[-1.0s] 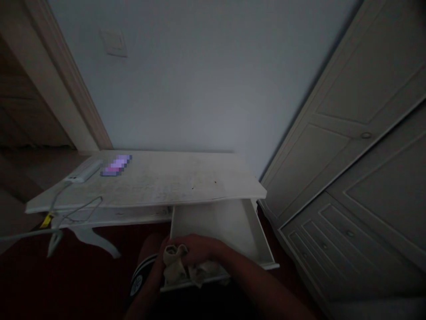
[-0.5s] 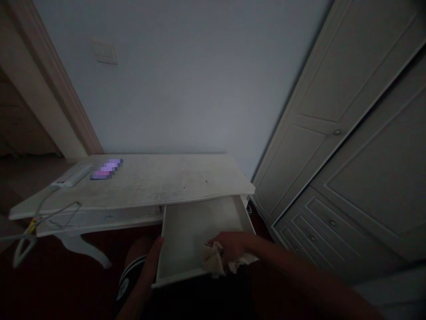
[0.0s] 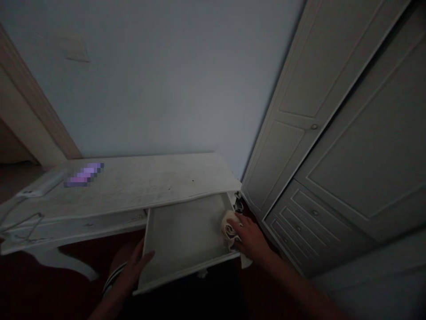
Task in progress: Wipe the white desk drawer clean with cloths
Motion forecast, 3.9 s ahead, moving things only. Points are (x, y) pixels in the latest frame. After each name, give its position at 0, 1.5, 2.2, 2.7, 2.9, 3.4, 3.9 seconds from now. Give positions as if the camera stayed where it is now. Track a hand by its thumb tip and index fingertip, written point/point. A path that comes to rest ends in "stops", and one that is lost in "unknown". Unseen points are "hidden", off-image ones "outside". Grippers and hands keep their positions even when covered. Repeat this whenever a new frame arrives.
beige patterned cleaning cloths: (232, 229) (192, 253) (229, 236) (227, 215) (234, 214) (227, 204) (230, 218)
left hand: (151, 253)/(152, 242) (189, 263)/(194, 252) (235, 226)/(232, 225) (225, 197)/(222, 196) (235, 209)/(232, 203) (253, 223)/(252, 216) (254, 242)/(254, 238)
right hand: (238, 241)/(227, 221) (241, 238)/(239, 236) (245, 233)/(241, 247) (247, 235)/(242, 246) (247, 236)/(241, 244) (249, 237)/(243, 244) (256, 243)/(254, 245)

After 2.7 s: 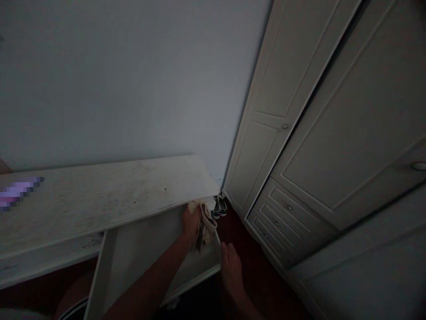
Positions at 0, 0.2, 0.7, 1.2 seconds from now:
beige patterned cleaning cloths: (204, 222) (211, 221) (205, 209) (207, 225)
left hand: (202, 202)/(199, 201) (212, 215)/(208, 208) (231, 227)/(230, 219) (231, 248)/(231, 244)
right hand: (224, 242)/(219, 253) (224, 243)/(219, 252) (226, 244)/(220, 251) (233, 250)/(232, 250)

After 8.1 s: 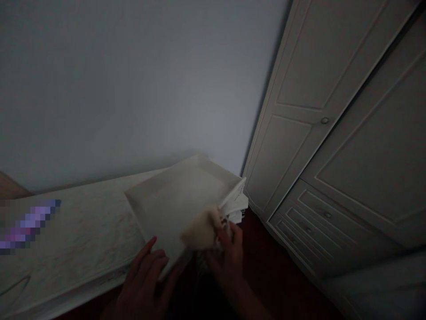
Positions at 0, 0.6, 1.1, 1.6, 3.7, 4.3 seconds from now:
white wooden drawer: (184, 203) (181, 205) (183, 205) (180, 204) (175, 212) (178, 215)
beige patterned cleaning cloths: (205, 233) (239, 202) (213, 228) (170, 272) (198, 160) (122, 180)
left hand: (170, 272)/(171, 261) (170, 272)/(175, 261) (169, 270)/(172, 260) (167, 307)/(171, 251) (142, 272)/(145, 261) (145, 275)/(144, 259)
right hand: (209, 243)/(215, 223) (242, 194)/(247, 190) unknown

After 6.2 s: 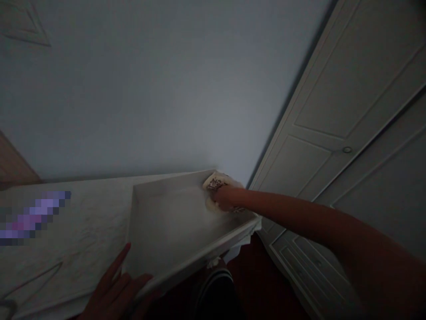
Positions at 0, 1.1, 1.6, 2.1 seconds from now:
white wooden drawer: (185, 226) (184, 222) (182, 216) hidden
beige patterned cleaning cloths: (221, 190) (172, 243) (167, 234) (168, 239)
left hand: (149, 299)/(148, 279) (155, 293)/(154, 270) (136, 293)/(142, 263) unknown
right hand: (222, 209)/(216, 205) (148, 265)/(142, 260) (146, 262)/(150, 257) (157, 263)/(151, 256)

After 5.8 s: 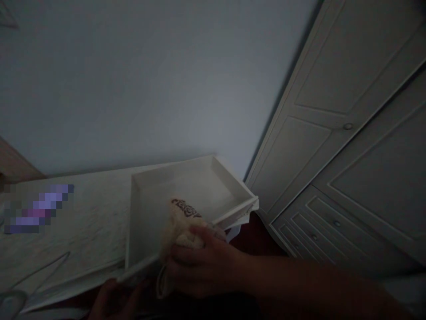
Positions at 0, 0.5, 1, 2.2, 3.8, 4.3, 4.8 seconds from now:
beige patterned cleaning cloths: (183, 236) (244, 203) (253, 218) hidden (144, 194) (142, 212) (139, 239)
right hand: (182, 280)/(174, 275) (247, 221)/(245, 225) (233, 233)/(238, 220) (195, 232)/(199, 203) (209, 212)/(216, 220) stops

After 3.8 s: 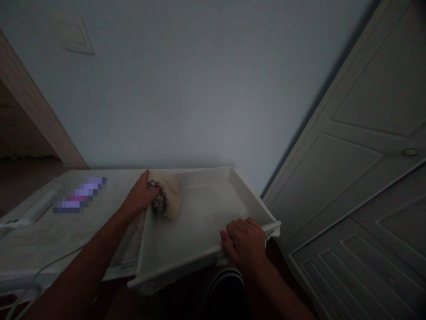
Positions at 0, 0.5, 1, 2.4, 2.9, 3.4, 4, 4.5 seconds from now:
white wooden drawer: (200, 220) (200, 220) (203, 218) (197, 219) (197, 219) (200, 214) (196, 213) (191, 224)
beige patterned cleaning cloths: (161, 197) (158, 215) (151, 243) hidden hidden hidden (218, 266) (276, 247)
left hand: (159, 185)/(147, 171) (157, 207)/(155, 199) (134, 242)/(137, 226) unknown
right hand: (223, 230)/(230, 240) (224, 229)/(230, 240) (224, 229)/(230, 239) (224, 229)/(231, 239) (222, 230)/(230, 240) (222, 230)/(230, 240) (270, 216)/(261, 206) (274, 210)/(260, 213)

